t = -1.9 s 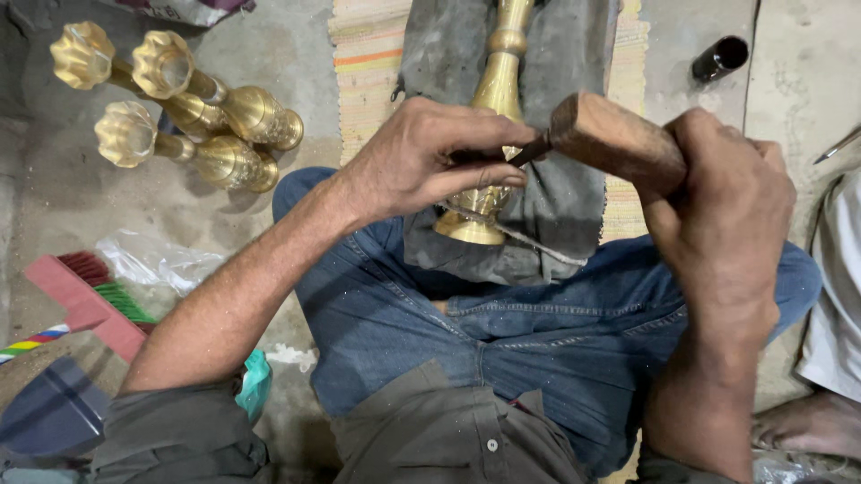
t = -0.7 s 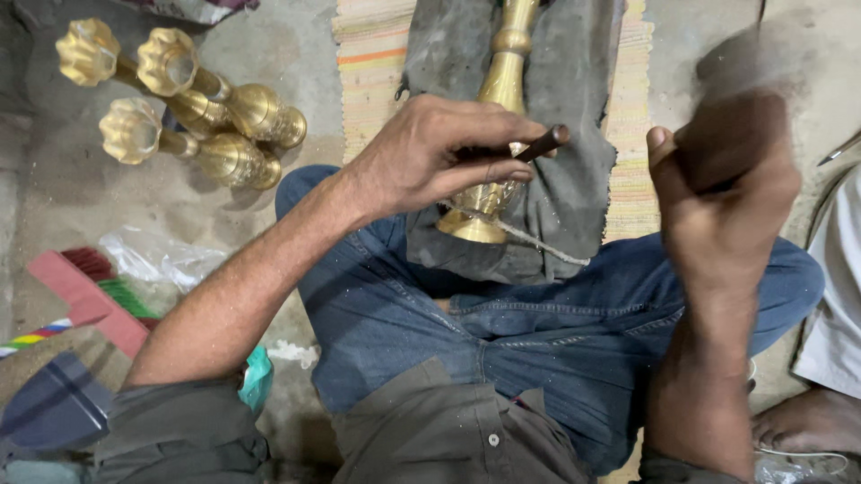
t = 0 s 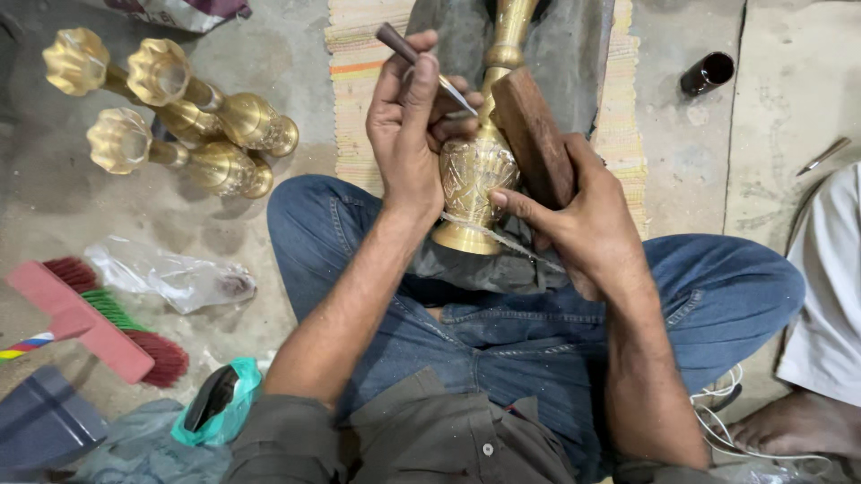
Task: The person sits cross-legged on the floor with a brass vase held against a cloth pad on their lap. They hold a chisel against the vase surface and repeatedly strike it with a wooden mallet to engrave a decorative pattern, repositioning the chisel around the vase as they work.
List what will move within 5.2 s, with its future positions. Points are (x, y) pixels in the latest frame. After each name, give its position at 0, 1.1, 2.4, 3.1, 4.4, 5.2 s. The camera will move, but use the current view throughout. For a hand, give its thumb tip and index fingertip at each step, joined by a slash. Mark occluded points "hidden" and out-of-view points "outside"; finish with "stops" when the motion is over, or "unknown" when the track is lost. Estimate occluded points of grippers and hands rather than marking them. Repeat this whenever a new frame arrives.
wooden mallet: (541, 159) (623, 138) (634, 134) (628, 122) (598, 113) (598, 101)
metal chisel: (428, 70) (518, 156) (524, 153) (516, 148) (504, 147) (499, 147)
left hand: (424, 71)/(432, 40) (516, 189)/(526, 141) (523, 186)/(534, 138) (514, 181)/(523, 129) (504, 173)/(505, 131) (507, 171)/(506, 127)
right hand: (501, 199)/(540, 161) (624, 180)/(651, 132) (645, 144)/(677, 139) (670, 139)/(695, 122) (649, 130)/(683, 109) (652, 110)/(682, 89)

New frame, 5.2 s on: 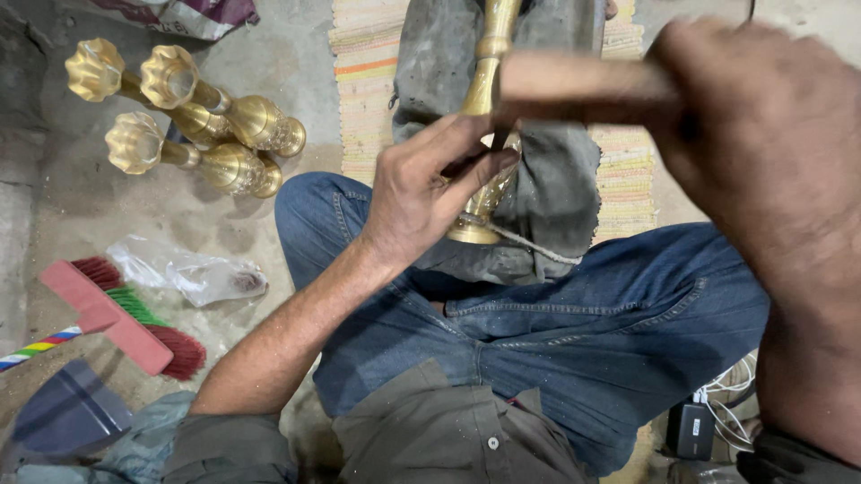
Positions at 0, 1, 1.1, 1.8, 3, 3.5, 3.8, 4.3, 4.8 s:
wooden mallet: (595, 89) (577, 93) (595, 63) (584, 56) (540, 105) (555, 108) (558, 76) (552, 110) (537, 86)
metal chisel: (498, 140) (490, 144) (488, 138) (479, 144) (472, 156) (472, 162) (468, 153) (471, 164) (469, 154)
left hand: (506, 163)/(503, 119) (500, 169)/(492, 130) (502, 165)/(487, 131) (496, 164)/(480, 132) (491, 166)/(471, 146) (495, 173)/(471, 153) (491, 173)/(470, 140) (493, 173)/(471, 150) (491, 171)/(467, 151)
right hand: (650, 97)/(679, 73) (645, 93)/(662, 53) (634, 98)/(658, 55) (634, 97)/(656, 61) (621, 102)/(627, 63) (635, 90)/(640, 62) (611, 113)/(638, 68) (625, 105)/(641, 72) (618, 102)/(630, 72)

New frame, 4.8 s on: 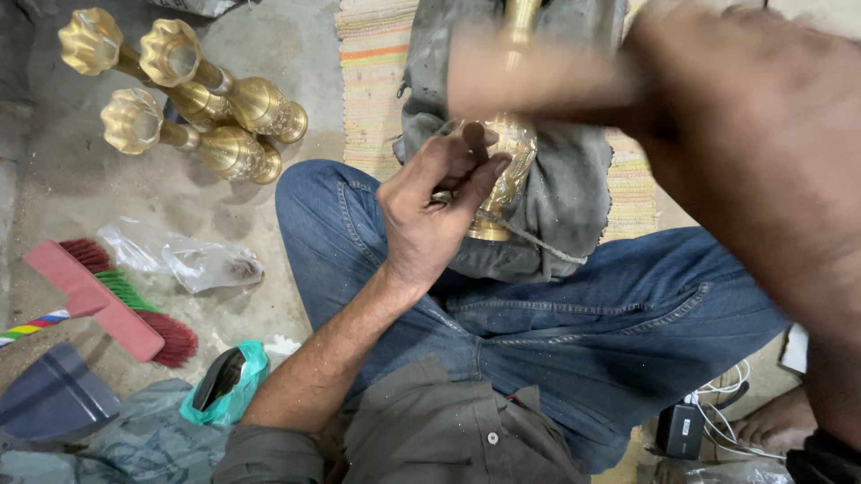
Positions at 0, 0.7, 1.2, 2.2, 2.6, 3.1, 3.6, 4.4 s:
wooden mallet: (554, 81) (551, 78) (566, 67) (542, 93) (554, 93) (565, 60) (616, 121) (714, 109)
metal chisel: (478, 148) (474, 148) (472, 148) (472, 153) (469, 154) (469, 155) (515, 166) (515, 163)
left hand: (499, 166)/(476, 144) (495, 166)/(478, 144) (494, 166)/(479, 139) (494, 167)/(474, 156) (495, 166)/(478, 160) (495, 171)/(474, 146) (516, 189)/(518, 145) (512, 195)/(520, 147)
right hand: (634, 102)/(650, 71) (637, 99)/(644, 68) (612, 99)/(647, 62) (630, 95)/(636, 68) (609, 105)/(637, 61) (619, 114)/(646, 62) (642, 147)/(657, 108) (635, 143)/(659, 117)

